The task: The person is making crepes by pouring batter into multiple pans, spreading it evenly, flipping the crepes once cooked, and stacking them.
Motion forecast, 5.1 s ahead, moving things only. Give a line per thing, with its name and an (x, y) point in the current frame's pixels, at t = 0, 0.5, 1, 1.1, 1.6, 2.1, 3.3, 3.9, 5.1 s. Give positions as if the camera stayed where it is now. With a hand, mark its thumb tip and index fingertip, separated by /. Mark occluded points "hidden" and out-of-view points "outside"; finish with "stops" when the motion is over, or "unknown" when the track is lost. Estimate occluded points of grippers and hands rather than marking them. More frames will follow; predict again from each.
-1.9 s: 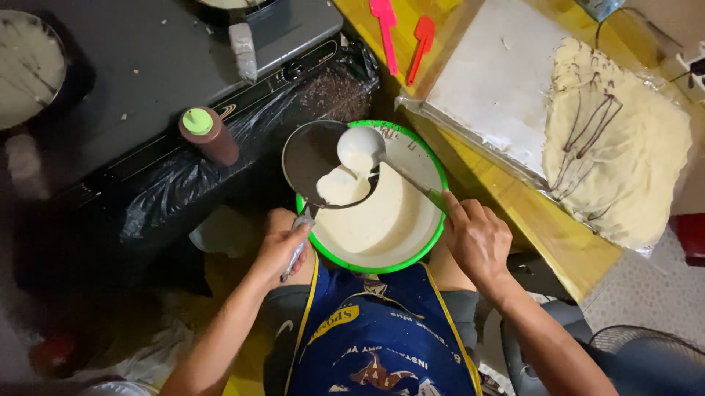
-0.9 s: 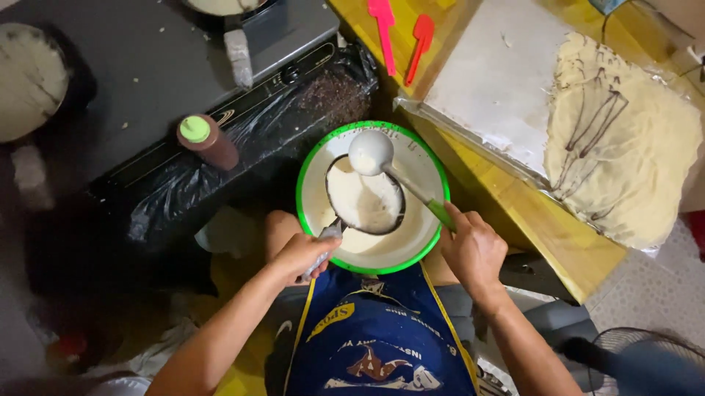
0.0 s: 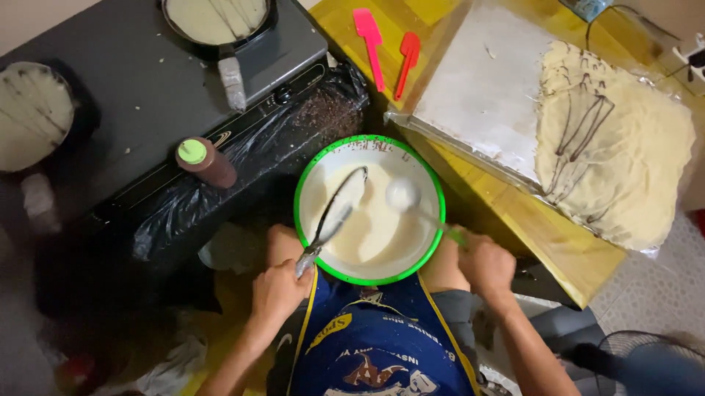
small black frying pan with wrapped handle: (340, 207) (344, 212) (338, 210) (336, 202) outside (204, 20) stops
small black frying pan with wrapped handle: (217, 17) (217, 17) (217, 17) (208, 12) (378, 13) (498, 132) (190, 146) (214, 252) (322, 204)
metal ladle with green handle: (425, 216) (401, 246) stops
chocolate sauce squeeze bottle with green cap: (207, 164) (207, 164) (207, 164) (207, 164) (207, 164) hidden hidden (260, 184) (328, 204)
crepe with chocolate lines: (217, 17) (217, 17) (217, 17) (208, 12) (376, 14) (497, 132) (567, 134) stops
crepe with chocolate lines: hidden hidden (338, 210) (336, 202) outside (204, 20) stops
left hand: (309, 269)/(295, 277) (305, 271)/(293, 279) (339, 280)/(338, 293) (337, 274)/(338, 284) (236, 75)/(246, 95) (161, 76)/(190, 99) (303, 259)/(294, 233) (260, 341)/(256, 346) (322, 286)/(311, 297)
right hand: (462, 245)/(469, 234) (439, 264)/(437, 263) (267, 106)/(264, 112) (227, 77)/(218, 90) (398, 105)/(396, 109) (491, 225)/(484, 225) (306, 220)/(289, 244) (252, 204)/(259, 158) (336, 233)/(341, 189)

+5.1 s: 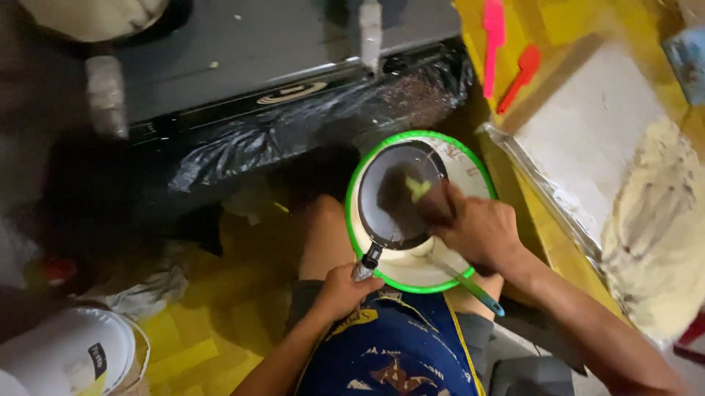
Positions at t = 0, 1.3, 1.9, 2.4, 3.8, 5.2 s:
small black frying pan with wrapped handle: (403, 195) (414, 197) (434, 190) (444, 174) (501, 228) (417, 186)
metal ladle with green handle: (457, 277) (455, 253) (484, 242) (492, 205) (508, 223) (429, 239)
chocolate sauce squeeze bottle with green cap: (438, 207) (306, 96) stops
left hand: (381, 277)/(363, 283) (355, 287)/(345, 285) (364, 234)/(346, 232) (379, 214)/(368, 228) (406, 279)/(390, 280) (358, 240)/(349, 241)
right hand: (433, 238)/(446, 193) (479, 269)/(479, 272) (527, 287)/(524, 270) (529, 264)/(530, 239) (534, 293)/(546, 273) (436, 247)/(439, 241)

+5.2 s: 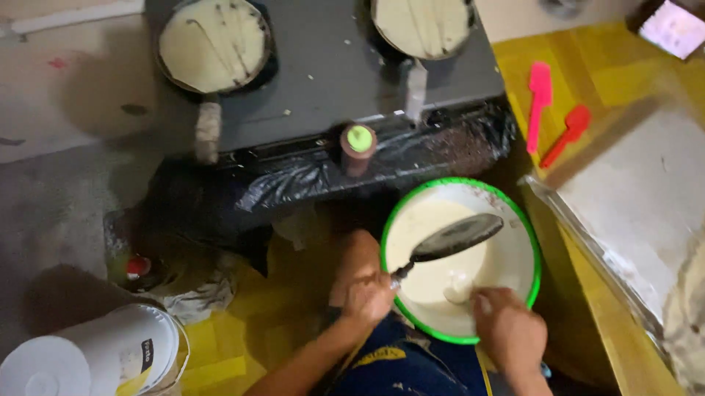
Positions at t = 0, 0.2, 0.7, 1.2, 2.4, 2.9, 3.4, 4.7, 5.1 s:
small black frying pan with wrapped handle: (456, 238) (446, 234) (444, 248) (275, 66) hidden hidden (230, 52) stops
small black frying pan with wrapped handle: (214, 46) (214, 46) (227, 56) outside (686, 299) outside (343, 157) (466, 279) (338, 206)
metal ladle with green handle: (467, 293) (470, 298) (476, 309) (483, 320) stops
chocolate sauce squeeze bottle with green cap: (357, 150) (357, 150) (357, 150) (357, 150) (357, 150) (357, 150) hidden (506, 348) (455, 185)
crepe with chocolate lines: (214, 46) (214, 46) (225, 54) outside hidden outside stops
left hand: (394, 281)/(385, 281) (407, 300)/(394, 306) (400, 311)/(400, 315) (278, 160)/(283, 174) unknown
right hand: (473, 302)/(477, 296) (289, 190)/(287, 185) (203, 120)/(203, 138) (314, 52)/(289, 51) (655, 392)/(703, 382) outside (429, 276)/(397, 298) (510, 382)/(522, 339) (435, 195)/(467, 167)

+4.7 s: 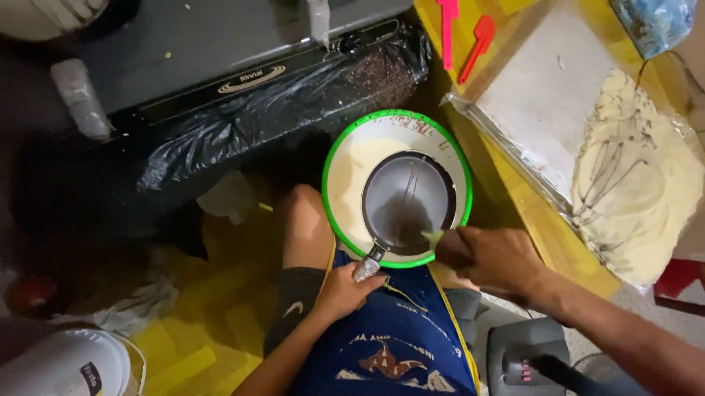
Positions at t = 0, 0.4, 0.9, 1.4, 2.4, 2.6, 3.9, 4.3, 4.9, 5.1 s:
small black frying pan with wrapped handle: (409, 202) (262, 158) (283, 166) (472, 236) (551, 342) (550, 343) (387, 184) (408, 184) (395, 167) (409, 151)
metal ladle with green handle: (431, 234) (431, 234) (431, 234) (431, 234) (431, 234) (431, 234) (460, 226) (454, 212) (467, 178) (476, 198)
chocolate sauce squeeze bottle with green cap: (452, 247) (373, 102) (309, 81) stops
left hand: (384, 281)/(364, 282) (280, 273)/(266, 270) (277, 279)/(262, 279) (394, 296)/(380, 286) (465, 344)/(451, 330) (464, 346)/(448, 331) (339, 239)/(314, 239) (363, 230)/(347, 240) (364, 239)/(359, 251) (389, 238)/(382, 244)
right hand: (461, 276)/(464, 237) (358, 121)/(382, 84) (373, 122)/(361, 109) (545, 356)/(539, 345) (539, 345)/(547, 358) (557, 351)/(554, 353) (506, 262)/(507, 256) (507, 268)/(507, 243) (516, 245)/(516, 217) (529, 268)/(529, 241)

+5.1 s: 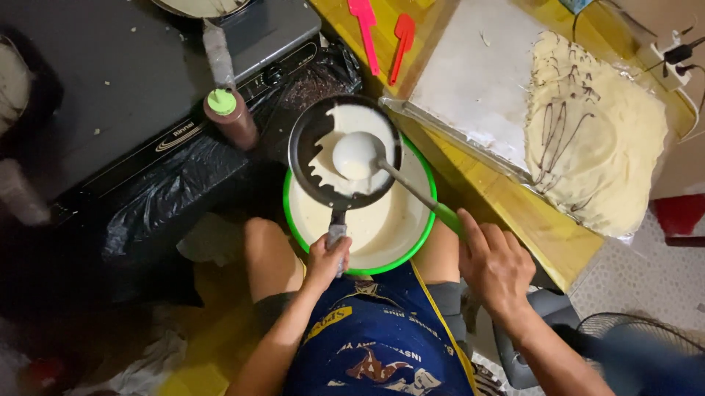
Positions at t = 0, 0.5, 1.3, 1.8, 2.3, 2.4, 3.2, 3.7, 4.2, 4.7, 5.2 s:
small black frying pan with wrapped handle: (203, 7) (203, 7) (203, 7) (203, 7) (203, 7) outside (454, 104) (550, 143) (560, 111) (202, 137) (225, 222)
small black frying pan with wrapped handle: (344, 152) (376, 188) (345, 187) (340, 190) (339, 186) (339, 175) outside outside stops
metal ladle with green handle: (399, 179) (410, 180) (428, 201) (399, 231) (403, 232) (403, 233) (411, 235) stops
chocolate sauce squeeze bottle with green cap: (231, 119) (231, 119) (231, 119) (231, 119) (231, 119) (231, 119) (231, 119) (231, 119) (231, 119) (252, 144) (274, 171)
crepe with chocolate lines: (203, 7) (203, 7) (203, 7) (203, 7) (203, 7) outside (454, 103) (501, 123) (554, 147) stops
left hand: (350, 239)/(345, 246) (351, 236)/(336, 248) (312, 248)/(294, 253) (293, 248)/(284, 249) (327, 259)/(326, 266) (329, 246)/(329, 256) (233, 46)/(244, 57) (173, 50)/(214, 68) (362, 160)/(362, 161) (278, 250)/(278, 242) (266, 312)/(265, 325)
right hand: (471, 234)/(461, 208) (457, 235)/(457, 212) (468, 242)/(470, 226) (437, 246)/(425, 236) (230, 55)/(248, 86) (213, 61)/(230, 82) (485, 199)/(460, 183) (550, 229)/(569, 210) (555, 214)/(580, 187) (310, 181)/(304, 210) (281, 181)/(286, 140)

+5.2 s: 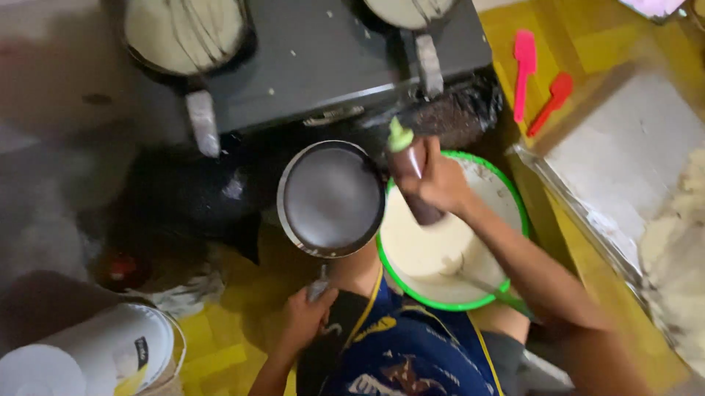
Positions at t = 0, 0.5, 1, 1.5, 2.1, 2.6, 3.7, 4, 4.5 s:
small black frying pan with wrapped handle: (333, 199) (455, 249) (361, 183) (304, 198) (450, 209) (462, 210) (499, 205) (489, 233) (511, 241)
metal ladle with green handle: (485, 288) (485, 288) (485, 288) (496, 278) (510, 266) (519, 251) (527, 240) (533, 232) (557, 248)
chocolate sauce squeeze bottle with green cap: (413, 176) (486, 290) (477, 178) (390, 120) stops
left hand: (333, 294)/(326, 305) (412, 313)/(395, 322) (346, 289)/(342, 275) (306, 313)/(301, 303) (392, 262)/(366, 264) (406, 247)/(391, 261) (445, 251)/(436, 270) (439, 262)/(419, 275) (431, 293)/(421, 301)
right hand: (404, 185)/(421, 148) (479, 315)/(490, 278) (457, 181)/(487, 155) (409, 208)/(430, 179) (542, 294)/(541, 293) (566, 311)/(564, 288) (573, 312)/(567, 287) (550, 296)/(561, 275) (581, 316)/(589, 294)

